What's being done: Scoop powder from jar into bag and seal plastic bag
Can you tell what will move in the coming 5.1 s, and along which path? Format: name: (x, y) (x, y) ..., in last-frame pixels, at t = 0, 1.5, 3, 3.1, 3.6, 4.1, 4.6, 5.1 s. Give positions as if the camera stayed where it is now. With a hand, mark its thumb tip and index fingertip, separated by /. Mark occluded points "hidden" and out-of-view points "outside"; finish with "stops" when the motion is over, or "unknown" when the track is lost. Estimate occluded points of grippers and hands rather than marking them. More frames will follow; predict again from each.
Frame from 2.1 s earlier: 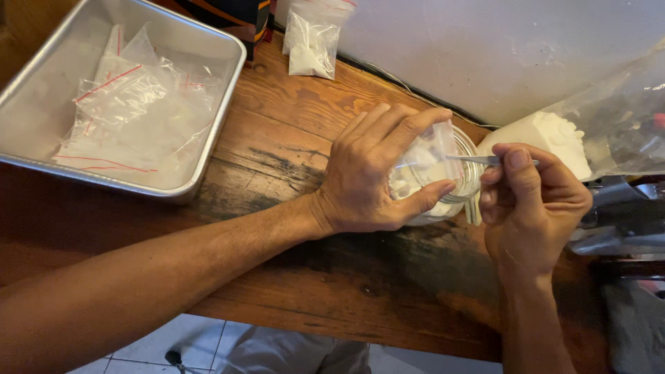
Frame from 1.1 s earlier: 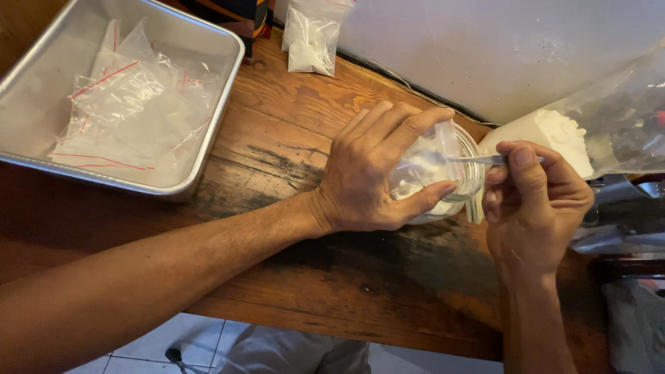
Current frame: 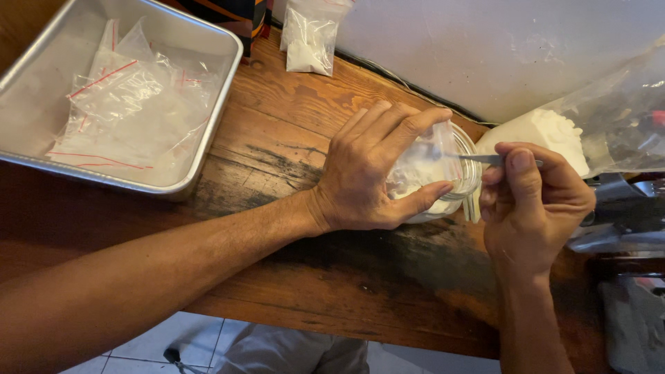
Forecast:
small metal spoon: (478, 158) (481, 163) (477, 163) (480, 157) (529, 142) (486, 150) stops
small clear zip bag: (428, 158) (424, 160) (415, 124) (420, 130) (427, 148) stops
left hand: (456, 183)/(450, 111) (459, 180)/(454, 108) (438, 136)/(420, 64) (446, 149)/(426, 72) (456, 174)/(446, 94) stops
right hand: (520, 151)/(503, 151) (519, 159)/(502, 154) (520, 143)/(503, 149) (531, 138)/(512, 145) (591, 141)/(570, 146) (525, 148)/(507, 145) (523, 148)/(507, 143) (521, 155)/(505, 150)

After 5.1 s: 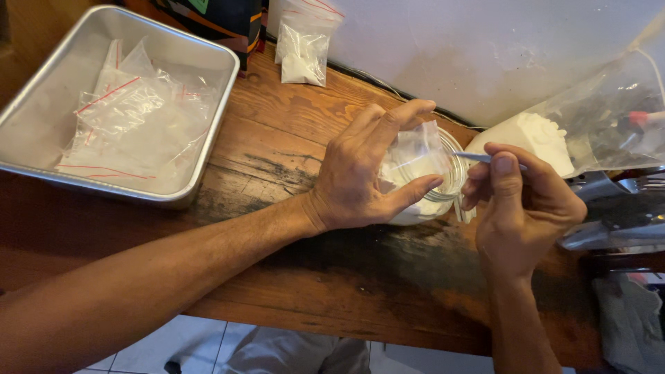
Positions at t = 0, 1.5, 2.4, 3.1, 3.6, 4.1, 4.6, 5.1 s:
small metal spoon: (470, 156) (458, 160) (464, 155) (466, 157) (465, 155) (463, 158) (505, 146) (442, 171)
small clear zip bag: (417, 154) (404, 137) (415, 158) (414, 159) (416, 158) (415, 159) (400, 138) (377, 100)
left hand: (442, 178)/(429, 104) (439, 163)/(410, 87) (445, 188)/(429, 109) (445, 186)/(430, 110) (445, 186)/(431, 111) (445, 186)/(432, 111) (430, 154)/(413, 91) (408, 106)/(380, 52)
right hand: (503, 157)/(488, 152) (500, 143)/(486, 145) (505, 152)/(491, 149) (507, 150)/(492, 151) (504, 151)/(491, 150) (500, 152)/(487, 151) (571, 148)/(543, 148) (483, 137)/(495, 119)

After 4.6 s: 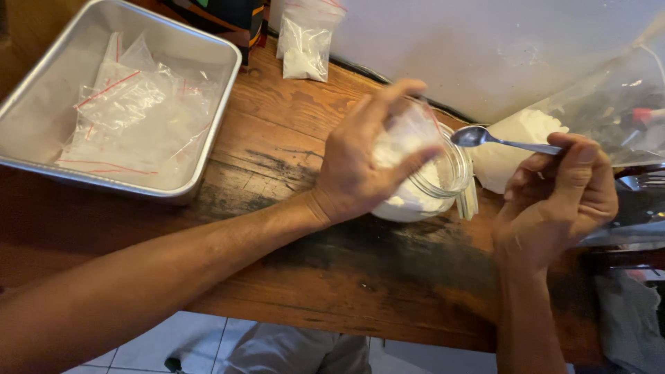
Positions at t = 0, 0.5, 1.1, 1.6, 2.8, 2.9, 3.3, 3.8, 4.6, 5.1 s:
small metal spoon: (509, 143) (447, 168) stops
small clear zip bag: (405, 135) (384, 95) (368, 64) (362, 94) (377, 96) (366, 83) (327, 64) (330, 56) (313, 44) (307, 31)
left hand: (435, 150)/(419, 87) (414, 102)/(385, 48) (385, 87)/(359, 16) (369, 110)/(364, 31) (362, 78)/(363, 72) (344, 60)/(349, 57) (298, 39)/(311, 38) (302, 32)/(312, 30) (333, 93)/(313, 94) (320, 71)/(305, 62)
right hand: (577, 145)/(548, 145) (488, 134)/(501, 116) (348, 91)/(354, 27) (373, 94)/(371, 72) (391, 90)/(389, 84) (394, 84)/(394, 76) (412, 74)/(410, 60) (449, 58)/(444, 42) (479, 54)/(482, 33) (489, 56)/(495, 33)

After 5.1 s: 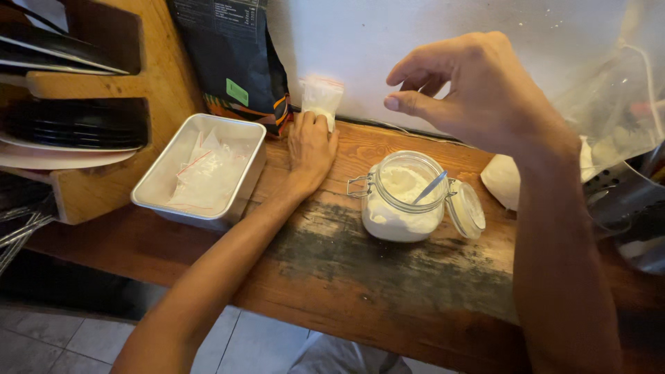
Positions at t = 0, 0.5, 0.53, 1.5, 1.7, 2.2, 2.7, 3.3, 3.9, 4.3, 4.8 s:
small clear zip bag: (206, 170) (206, 170) (206, 170) (212, 144) (214, 137) (388, 136) (376, 133) (364, 139) (360, 139) (356, 142) (353, 134)
left hand: (337, 132)/(325, 128) (339, 134)/(327, 130) (339, 133)/(329, 128) (207, 154)/(208, 156) (236, 127)/(234, 129) (392, 105)/(384, 93) (367, 121)/(369, 113) (370, 123)/(350, 131) (369, 124)/(352, 135) (372, 126)/(336, 134) (372, 132)/(365, 90)
right hand: (388, 103)/(391, 88) (397, 117)/(396, 100) (398, 117)/(398, 101) (359, 174)/(358, 183) (334, 163)/(315, 137) (394, 110)/(393, 108) (386, 112)/(384, 111) (377, 112)/(371, 107) (375, 116)/(364, 109) (367, 126)/(368, 122) (358, 116)/(360, 120)

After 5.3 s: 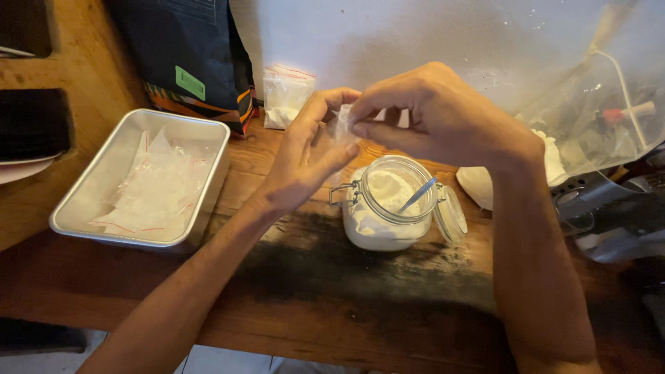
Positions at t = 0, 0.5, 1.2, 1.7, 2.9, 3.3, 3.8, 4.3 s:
small metal spoon: (418, 195) (418, 195) (418, 195) (418, 195) (412, 191) (406, 192) (400, 180) (399, 177)
small clear zip bag: (341, 130) (346, 135) (347, 139) (344, 139) (347, 157) (357, 164) (356, 162) (366, 170)
left hand: (359, 142)/(360, 97) (362, 133)/(365, 106) (364, 140)/(364, 110) (365, 139)/(356, 107) (371, 168)/(355, 125) (381, 181)/(365, 132) (371, 177)/(359, 136) (384, 185)/(375, 143)
right hand: (358, 131)/(358, 132) (362, 122)/(360, 126) (365, 133)/(356, 133) (359, 134)/(355, 136) (410, 191)/(422, 180) (407, 187)/(417, 183) (396, 177)/(394, 176) (398, 153)/(397, 171)

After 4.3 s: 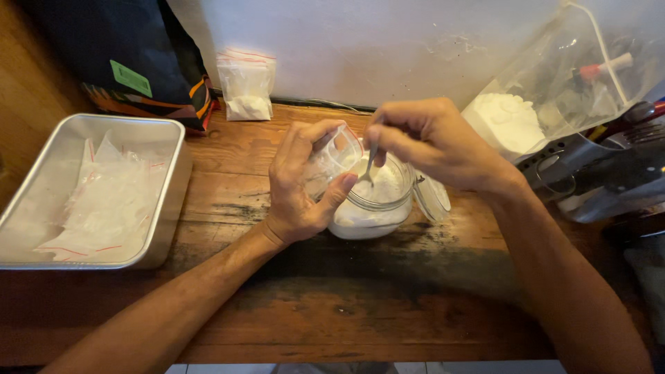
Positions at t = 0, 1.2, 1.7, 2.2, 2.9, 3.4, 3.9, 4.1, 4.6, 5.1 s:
small metal spoon: (371, 161) (359, 130) (359, 129) (359, 130) (357, 131) stops
right hand: (367, 135)/(368, 154) (375, 107)/(361, 117) (374, 107)/(361, 118) (373, 108)/(360, 118) (371, 108)/(360, 118) stops

